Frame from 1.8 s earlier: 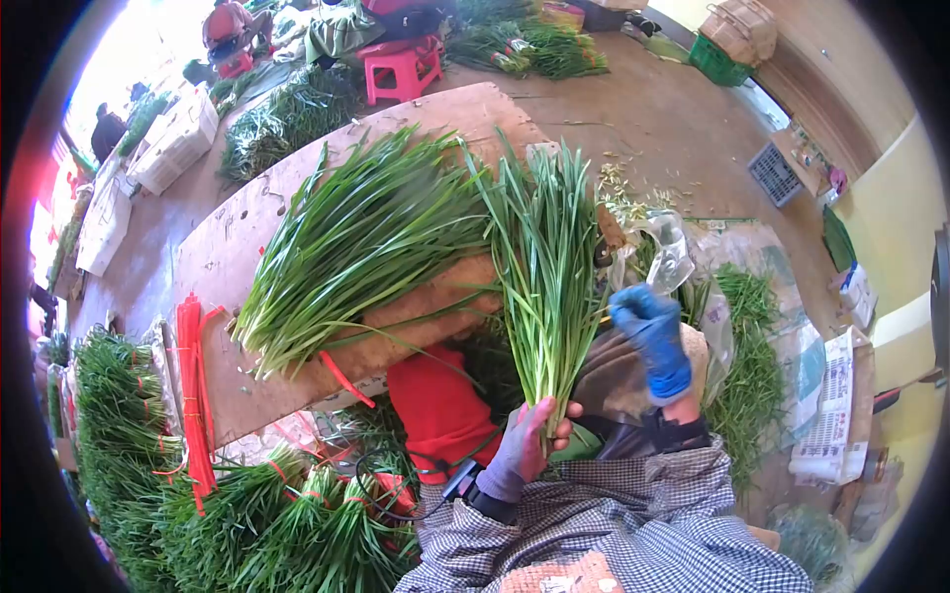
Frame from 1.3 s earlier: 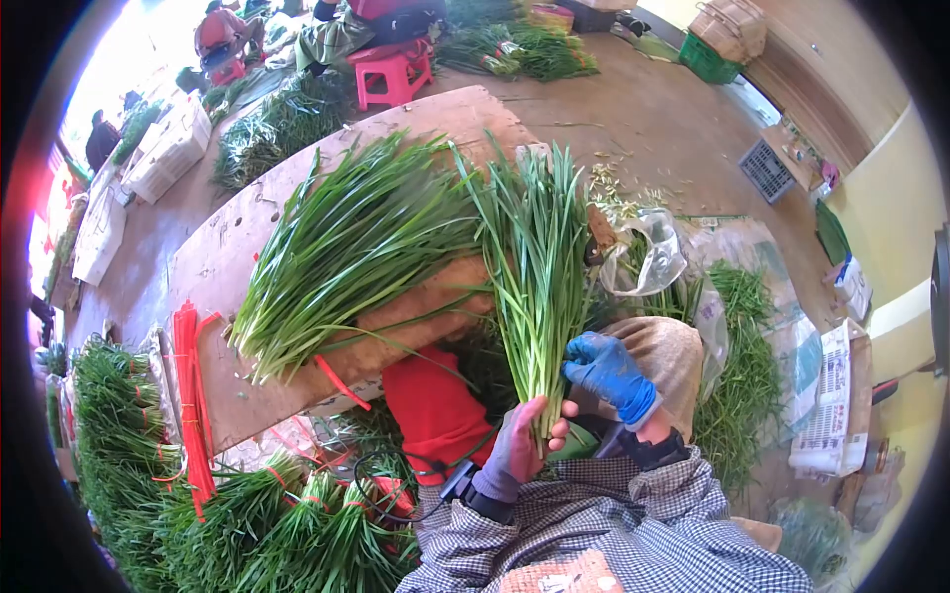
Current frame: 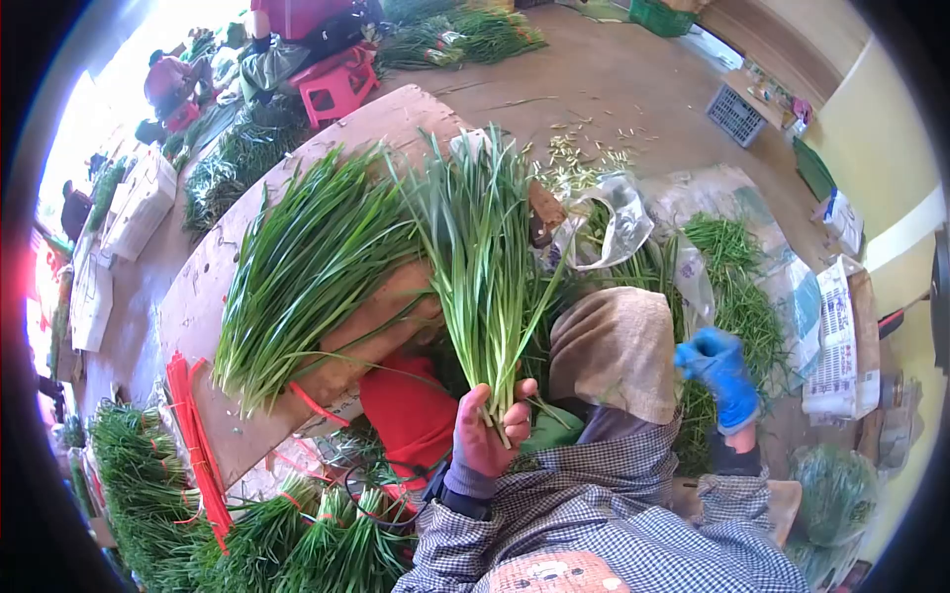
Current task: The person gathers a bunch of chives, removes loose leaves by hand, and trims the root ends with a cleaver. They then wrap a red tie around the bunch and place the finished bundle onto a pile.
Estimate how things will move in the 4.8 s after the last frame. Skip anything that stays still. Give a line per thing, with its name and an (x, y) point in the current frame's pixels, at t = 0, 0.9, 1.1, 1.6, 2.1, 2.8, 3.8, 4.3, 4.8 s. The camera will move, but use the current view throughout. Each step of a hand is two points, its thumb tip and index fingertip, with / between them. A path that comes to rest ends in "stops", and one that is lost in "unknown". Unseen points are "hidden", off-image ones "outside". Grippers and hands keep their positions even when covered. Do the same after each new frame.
bunch of green chives: (482, 274) (451, 258) (460, 271) stops
left hand: (481, 385)/(514, 363) (482, 389)/(483, 374) (483, 392)/(493, 381) (476, 400)/(489, 383) (476, 404)/(493, 387) (470, 402)/(476, 374) (476, 401)/(491, 379) (486, 399)/(492, 372) (492, 401)/(495, 387)
right hand: (679, 352)/(680, 350) (586, 309)/(577, 307) (498, 367)/(496, 338) (503, 333)/(505, 325) (487, 354)/(490, 343) (493, 361)/(494, 352) (678, 419)/(686, 412) (525, 366)/(522, 344) (482, 362)/(480, 345)

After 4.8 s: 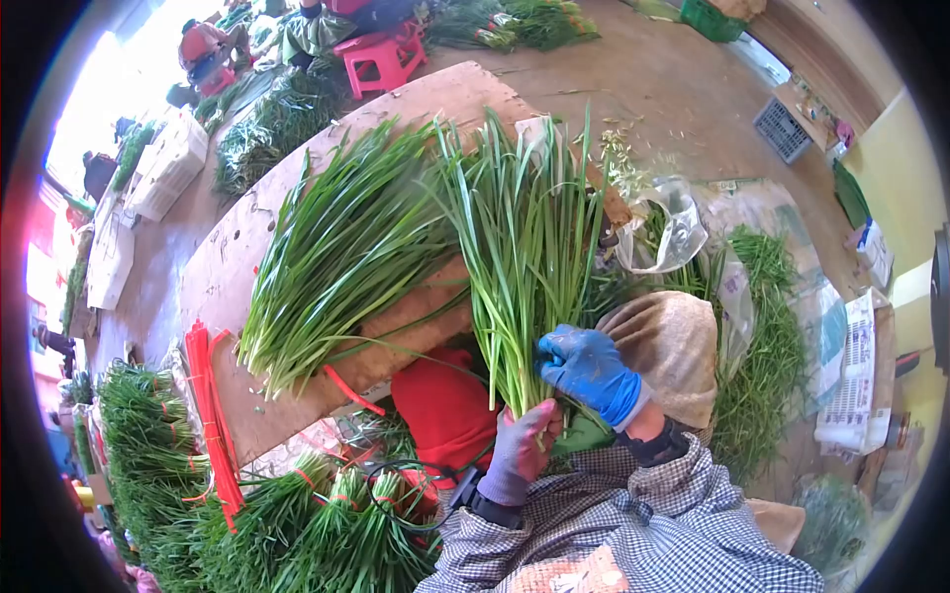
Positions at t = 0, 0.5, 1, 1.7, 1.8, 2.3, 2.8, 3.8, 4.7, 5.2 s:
left hand: (547, 404)/(549, 389) (543, 401)/(542, 377) (537, 400)/(534, 383) (536, 400)/(524, 379) (536, 399)/(525, 379) (538, 403)/(522, 380) (538, 401)/(528, 383) (508, 397)/(534, 384) (542, 401)/(536, 389) (544, 401)/(526, 372)
right hand: (542, 363)/(540, 346) (598, 334)/(600, 337) (557, 364)/(569, 365) (562, 351)/(574, 359) (565, 355)/(574, 363) (548, 367)/(545, 363) (517, 371)/(537, 371) (549, 359)/(543, 362) (534, 398)/(563, 388) (548, 388)/(562, 392)

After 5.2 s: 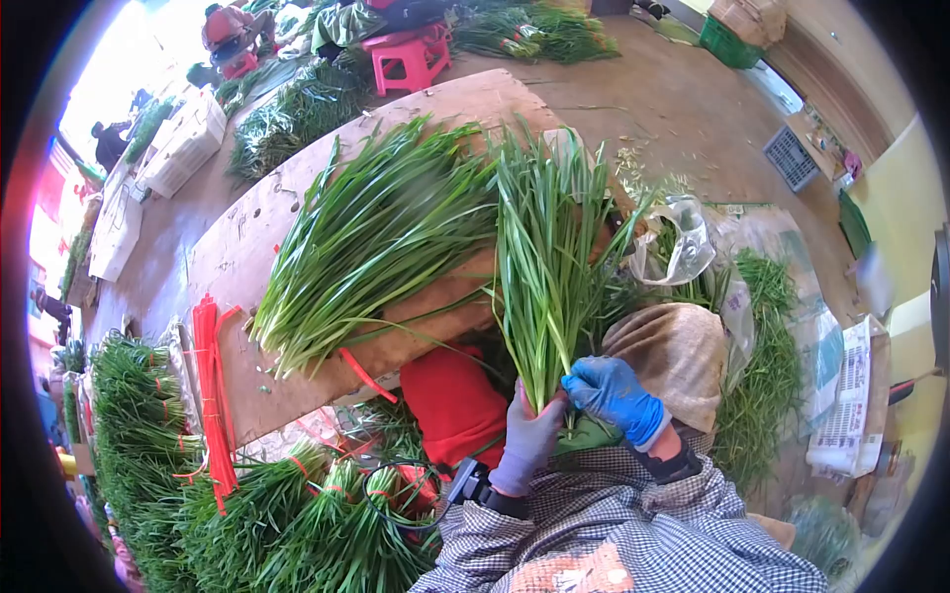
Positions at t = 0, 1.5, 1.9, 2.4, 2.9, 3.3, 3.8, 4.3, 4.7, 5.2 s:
bunch of green chives: (548, 274) (555, 281) (556, 277) (562, 268) (596, 274) (601, 277) (607, 303) (646, 319) (625, 284) (618, 253)
left hand: (558, 396)/(541, 368) (560, 390)/(568, 379) (558, 383)/(568, 379) (578, 390)/(577, 380) (607, 412)/(575, 363) (602, 410)/(592, 385) (545, 439)/(527, 380) (565, 447)/(554, 366) (540, 427)/(517, 342) (635, 364)/(621, 349)
right hand: (565, 381)/(577, 387) (572, 375)/(575, 376) (717, 316)/(708, 325) (599, 381)/(592, 353) (585, 369)/(576, 364) (596, 361)/(594, 353) (743, 292)/(745, 271) (674, 330)/(669, 320) (760, 323)/(751, 322) (675, 324)/(673, 292)

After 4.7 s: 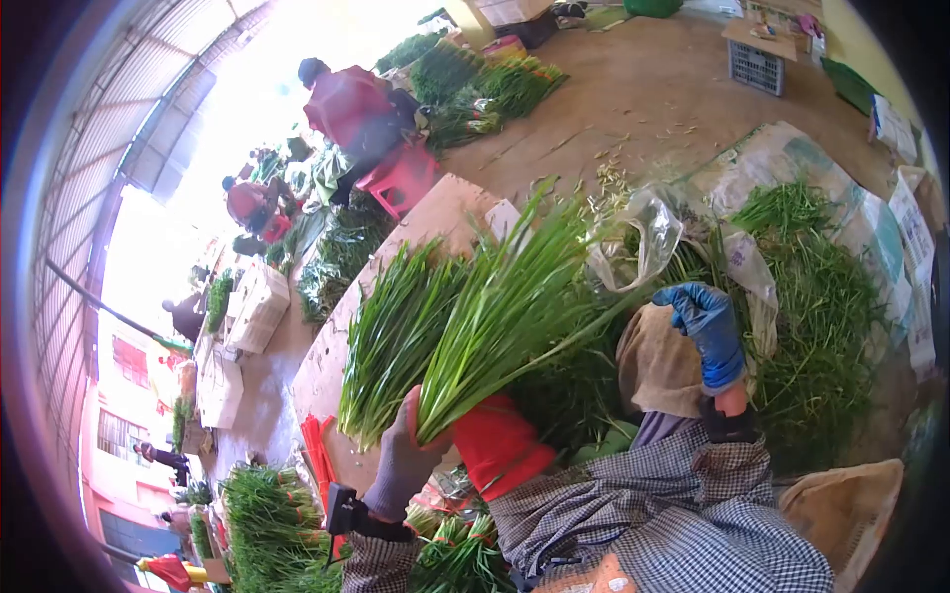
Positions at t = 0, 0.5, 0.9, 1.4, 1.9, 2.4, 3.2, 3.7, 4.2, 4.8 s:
bunch of green chives: (497, 326) (488, 307) (509, 310) (513, 307) (506, 306) (506, 316) (504, 314) (539, 315) (414, 319) (515, 324)
left hand: (454, 434)/(427, 387) (528, 378)/(530, 369) (556, 382)/(549, 376) (558, 385)/(549, 379) (543, 381)/(531, 364) (538, 400)/(530, 388) (526, 397)/(525, 387) (548, 409)/(543, 393) (454, 397)/(462, 389) (548, 402)/(534, 387)
right hand: (674, 290)/(666, 292) (576, 333)/(572, 306) (548, 346)/(546, 333) (541, 351)/(543, 347) (545, 386)/(547, 370) (542, 404)/(538, 382) (548, 414)/(541, 404) (529, 447)/(524, 437) (545, 402)/(533, 362) (552, 408)/(551, 397)

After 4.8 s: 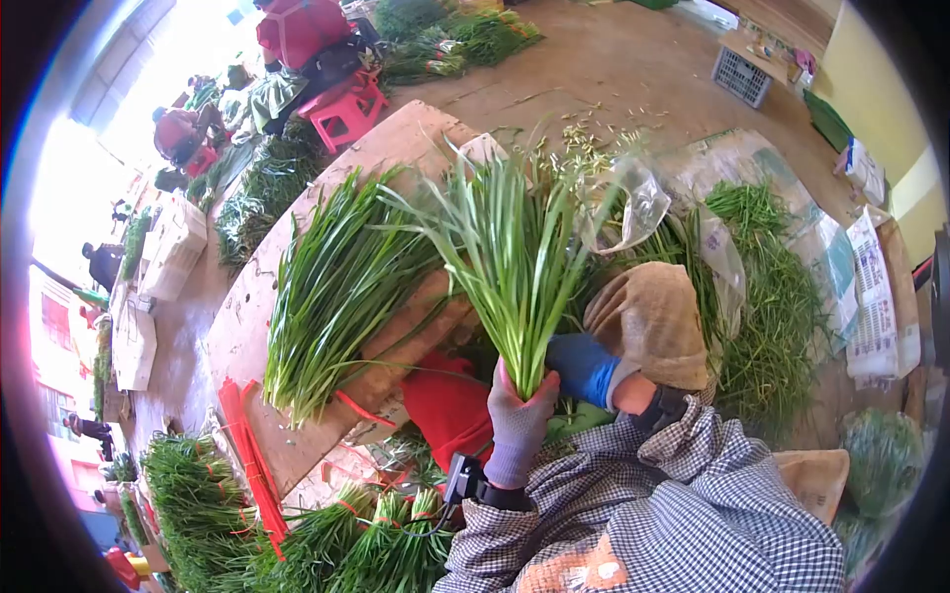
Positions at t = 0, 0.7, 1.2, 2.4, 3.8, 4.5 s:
bunch of green chives: (517, 274) (566, 266) (539, 267) (529, 282) (546, 252) (417, 128)
left hand: (555, 372)/(534, 353) (578, 386)/(563, 363) (551, 364)/(536, 340) (572, 388)/(570, 381) (567, 364)/(544, 332) (509, 199)/(498, 164)
right hand: (541, 377)/(538, 364) (533, 392)/(526, 377) (545, 404)/(541, 392) (550, 354)/(542, 328) (581, 349)/(574, 331) (524, 330)/(517, 286)

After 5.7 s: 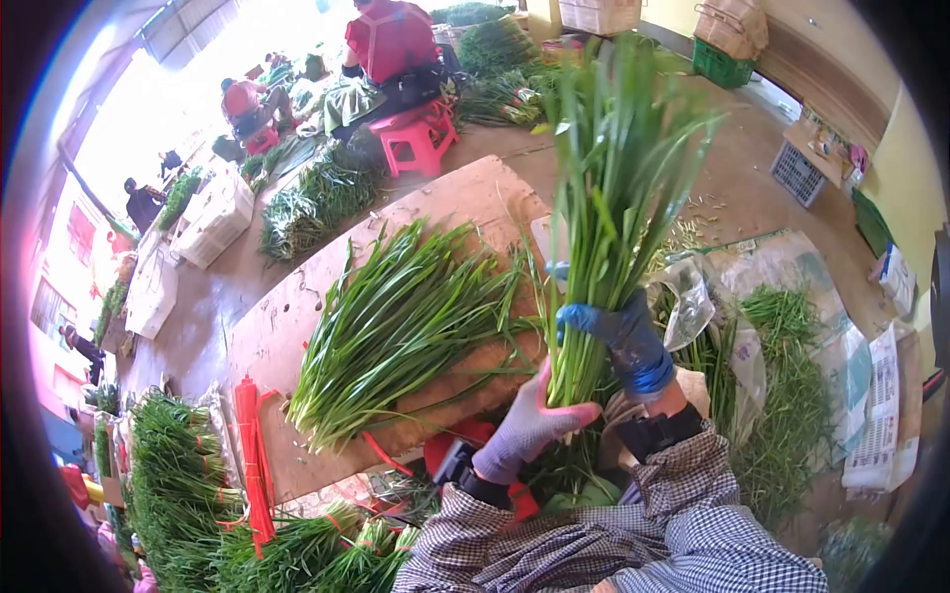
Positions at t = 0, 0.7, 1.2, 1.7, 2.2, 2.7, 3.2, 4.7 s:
bunch of green chives: (606, 230) (517, 350) (514, 357) (514, 362) (510, 355) (520, 351) (528, 358) (390, 293)
left hand: (598, 411)/(579, 353) (557, 450)/(562, 448) (535, 455)/(563, 431) (530, 451)/(555, 447) (525, 450)/(552, 442) (531, 455)/(560, 449) (552, 478)/(560, 468) (377, 480)/(380, 452)
right hand: (568, 311)/(565, 284) (533, 432)/(538, 416) (571, 396)/(577, 390) (555, 436)/(551, 427) (546, 429)/(550, 423) (545, 456)/(541, 447) (562, 414)/(546, 391) (555, 448)/(543, 439)

